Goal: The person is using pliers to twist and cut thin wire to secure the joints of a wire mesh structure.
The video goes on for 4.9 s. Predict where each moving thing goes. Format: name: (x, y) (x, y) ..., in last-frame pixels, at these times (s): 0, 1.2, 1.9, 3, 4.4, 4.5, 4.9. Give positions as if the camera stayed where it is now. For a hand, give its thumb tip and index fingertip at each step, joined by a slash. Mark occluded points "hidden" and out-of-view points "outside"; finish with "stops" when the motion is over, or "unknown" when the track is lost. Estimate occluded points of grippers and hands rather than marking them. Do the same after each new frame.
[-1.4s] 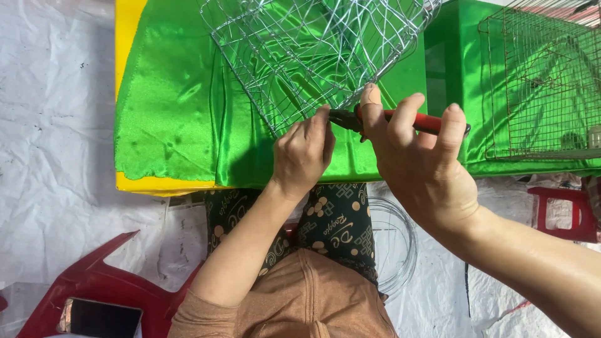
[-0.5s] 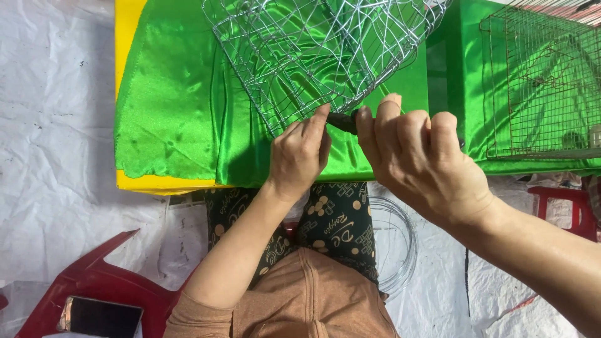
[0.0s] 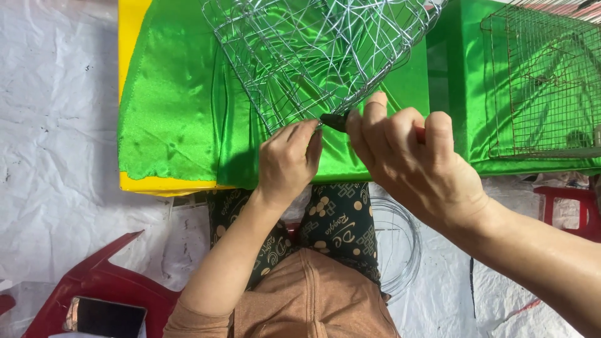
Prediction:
red and black pliers: (371, 128) (372, 133) (371, 132) (381, 148) (370, 134) (372, 143) (372, 143)
silver wire mesh basket: (317, 45) (315, 47) (314, 46) (326, 49) (341, 40) (341, 40) (336, 36)
left hand: (321, 132)/(317, 121) (328, 130)/(320, 128) (331, 134)/(322, 131) (318, 139)/(319, 130) (301, 121)/(308, 115) (309, 124)/(313, 118) (311, 117)/(318, 114)
right hand: (383, 120)/(375, 104) (367, 135)/(387, 137) (359, 117)/(391, 129) (389, 139)/(380, 116) (367, 151)/(371, 136) (347, 156)/(347, 149) (307, 142)/(310, 129)

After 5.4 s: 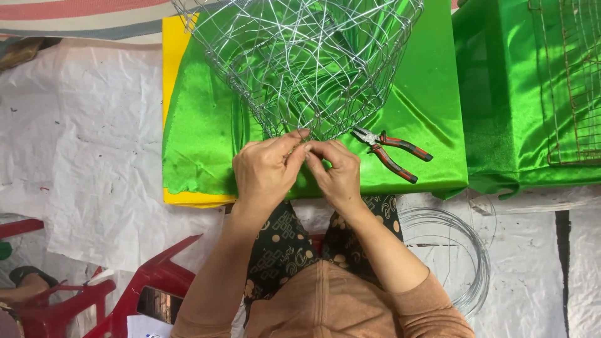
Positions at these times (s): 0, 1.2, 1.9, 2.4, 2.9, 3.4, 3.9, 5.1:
red and black pliers: (387, 149) (387, 149) (387, 149) (387, 149) (388, 147) (390, 145) (390, 199) (287, 143)
silver wire mesh basket: (302, 56) (302, 48) (283, 45) (284, 45) (294, 48) (304, 53) (301, 56) (281, 72)
left hand: (307, 146)/(304, 143) (297, 142)/(297, 130) (295, 143)/(288, 133) (296, 142)/(291, 138) (283, 143)/(286, 136) (277, 139)/(284, 131) (278, 139)/(285, 131) (284, 139)/(283, 143)
right hand: (304, 152)/(303, 148) (317, 131)/(313, 134) (291, 140)/(276, 126) (285, 138)/(283, 127) (298, 153)/(276, 143) (386, 164)/(396, 154) (383, 233)/(397, 232) (296, 153)/(305, 135)

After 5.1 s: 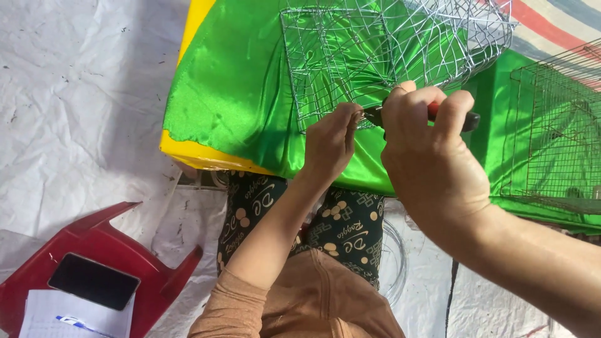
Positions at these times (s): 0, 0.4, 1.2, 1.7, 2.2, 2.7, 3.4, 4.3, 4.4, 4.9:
red and black pliers: (408, 117) (419, 122) (415, 116) (408, 121) (422, 116) (418, 119) (410, 121) (468, 141) (457, 162) (417, 168)
silver wire mesh basket: (390, 49) (390, 45) (391, 46) (389, 45) (390, 43) (386, 42) (383, 41) (393, 43) (401, 45) (406, 48)
left hand: (358, 116)/(356, 119) (365, 119)/(367, 104) (371, 122)/(371, 105) (368, 127)/(374, 107) (371, 123)/(378, 105) (371, 123)/(377, 105) (371, 120)/(378, 106) (362, 125)/(361, 114) (362, 125)/(359, 116) (347, 107)/(352, 103)
right hand: (423, 129)/(431, 115) (417, 116)/(423, 99) (432, 106)/(436, 128) (415, 128)/(411, 107) (435, 130)/(430, 111) (433, 133)/(427, 118) (434, 115)/(420, 104) (456, 135)/(483, 145) (457, 173)/(463, 178) (415, 185)/(415, 176)

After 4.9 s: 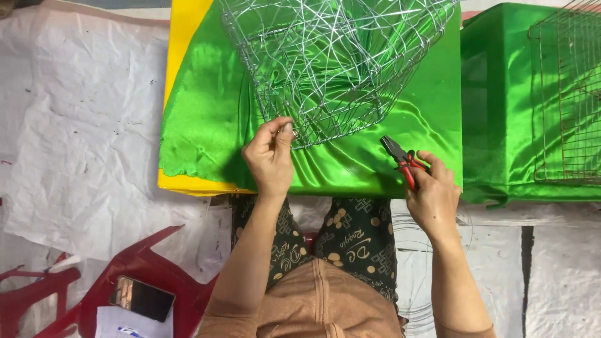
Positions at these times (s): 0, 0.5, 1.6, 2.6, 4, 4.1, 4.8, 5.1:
red and black pliers: (409, 165) (391, 154) (397, 154) stops
left hand: (287, 126)/(291, 121) (285, 128)/(297, 120) (289, 146)/(293, 133) (289, 144)/(308, 115) (293, 140)/(286, 128) (294, 138)/(288, 132) (286, 128)/(288, 124) (283, 122)/(286, 122)
right hand: (407, 185)/(407, 175) (390, 178)/(395, 152) (332, 116)/(329, 120) (332, 120)/(329, 124) (321, 127)/(327, 126) (322, 126)/(329, 126) (316, 116)/(322, 115) (305, 151)/(305, 144)

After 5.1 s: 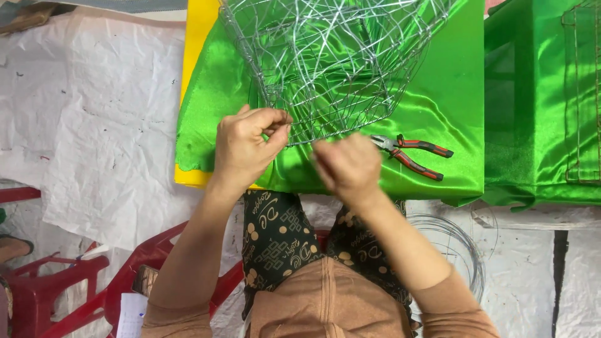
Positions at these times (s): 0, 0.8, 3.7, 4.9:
silver wire mesh basket: (327, 52) (332, 53) (341, 38) (339, 23)
left hand: (289, 121)/(292, 121) (308, 117)/(313, 113) (298, 125)/(286, 120) (287, 124)/(269, 113)
right hand: (313, 150)/(312, 143) (299, 138)/(306, 141) unknown

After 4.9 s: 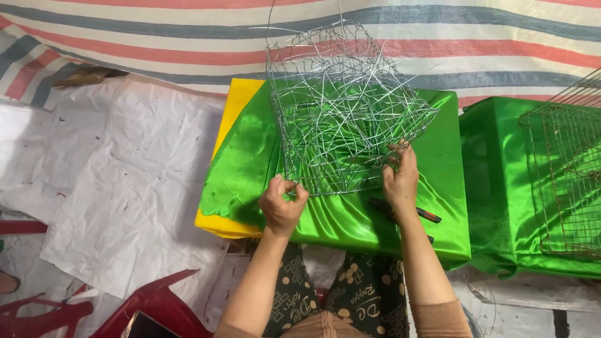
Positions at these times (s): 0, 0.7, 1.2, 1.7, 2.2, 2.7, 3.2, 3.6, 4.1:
silver wire mesh basket: (345, 115) (343, 114) (341, 120) (341, 118) (336, 118) (321, 116) (316, 111) stops
left hand: (297, 185)/(284, 175) (296, 182)/(290, 173) (313, 198)/(292, 172) (312, 183)/(300, 168) (287, 190)/(279, 181) (321, 212)/(305, 190) (319, 203)/(307, 181) (320, 202)/(308, 184) (315, 195)/(310, 182)
right hand: (386, 166)/(389, 147) (390, 173)/(384, 149) (393, 170)/(388, 152) (390, 169)/(387, 151) (368, 194)/(380, 188) (301, 179)/(294, 182) (288, 169)/(289, 172) (292, 167)/(293, 170) (296, 167)/(297, 169)

